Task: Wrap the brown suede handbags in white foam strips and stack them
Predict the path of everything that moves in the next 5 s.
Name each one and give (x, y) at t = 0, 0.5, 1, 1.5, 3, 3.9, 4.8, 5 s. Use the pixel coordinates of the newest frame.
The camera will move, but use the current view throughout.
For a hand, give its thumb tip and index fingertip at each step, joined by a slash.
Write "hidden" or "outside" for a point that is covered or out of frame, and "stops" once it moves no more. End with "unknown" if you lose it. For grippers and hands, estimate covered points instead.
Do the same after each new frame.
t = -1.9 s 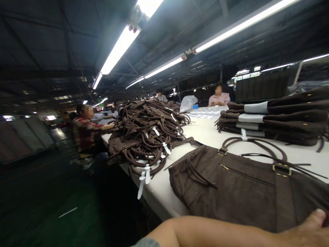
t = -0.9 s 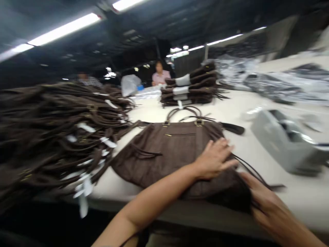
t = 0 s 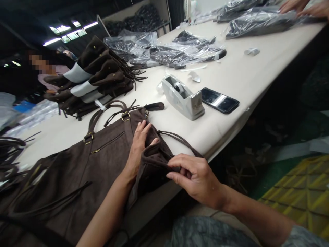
brown suede handbag: (98, 180) (95, 184) (98, 183) (101, 181) (94, 186) (90, 195) (85, 179) (88, 179)
left hand: (156, 139)/(151, 124) (161, 141)/(161, 128) (156, 146)/(153, 146) (172, 169)/(163, 151) (176, 173)/(166, 152) (172, 166)/(165, 150) (159, 146)/(158, 134) (161, 148)/(160, 135)
right hand: (170, 175)/(168, 171) (169, 186)/(163, 158) (177, 183)/(173, 185) (176, 198)/(175, 209) (162, 115)/(149, 106) (181, 175)/(168, 175) (166, 151)/(161, 153) (165, 152)/(166, 157)

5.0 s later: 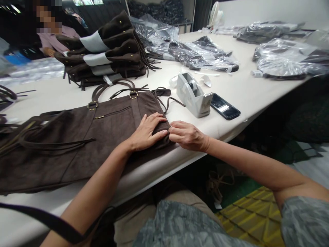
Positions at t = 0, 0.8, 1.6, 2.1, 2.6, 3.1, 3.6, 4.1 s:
brown suede handbag: (99, 141) (104, 139) (112, 140) (118, 134) (108, 140) (112, 140) (103, 150) (95, 161)
left hand: (167, 132)/(167, 122) (169, 146)/(168, 120) (125, 140)/(123, 130) (124, 140)/(122, 130) (46, 154)/(41, 145) outside outside outside
right hand: (171, 136)/(170, 141) (139, 120)/(134, 103) (142, 132)/(136, 118) unknown

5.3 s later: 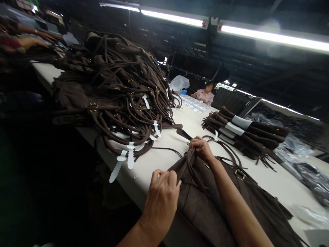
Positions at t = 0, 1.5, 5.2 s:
brown suede handbag: (218, 206) (209, 182) hidden
left hand: (174, 179)/(178, 184) (175, 181)/(182, 174) unknown
right hand: (196, 150)/(193, 153) (181, 147)/(181, 149) unknown

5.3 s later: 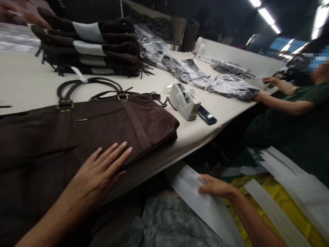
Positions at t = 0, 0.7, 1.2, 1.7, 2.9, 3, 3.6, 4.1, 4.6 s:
brown suede handbag: (87, 141) (92, 147) (98, 141) (101, 135) (99, 136) (99, 136) (94, 136) (96, 127) (95, 126)
white foam strip: (211, 209) (213, 198) (214, 189) (156, 240) outside outside outside stops
left hand: (119, 173)/(128, 152) (120, 172)/(133, 152) (117, 161)/(131, 141) (116, 149)/(122, 137) (93, 160)/(98, 143) (91, 163)/(96, 144) (50, 178)/(67, 155) (37, 159)/(55, 135) (11, 168)/(55, 143)

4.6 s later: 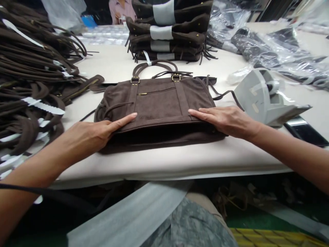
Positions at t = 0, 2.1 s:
left hand: (109, 128)/(130, 118) (127, 117)/(152, 101)
right hand: (210, 117)/(192, 112) (165, 199)/(161, 179)

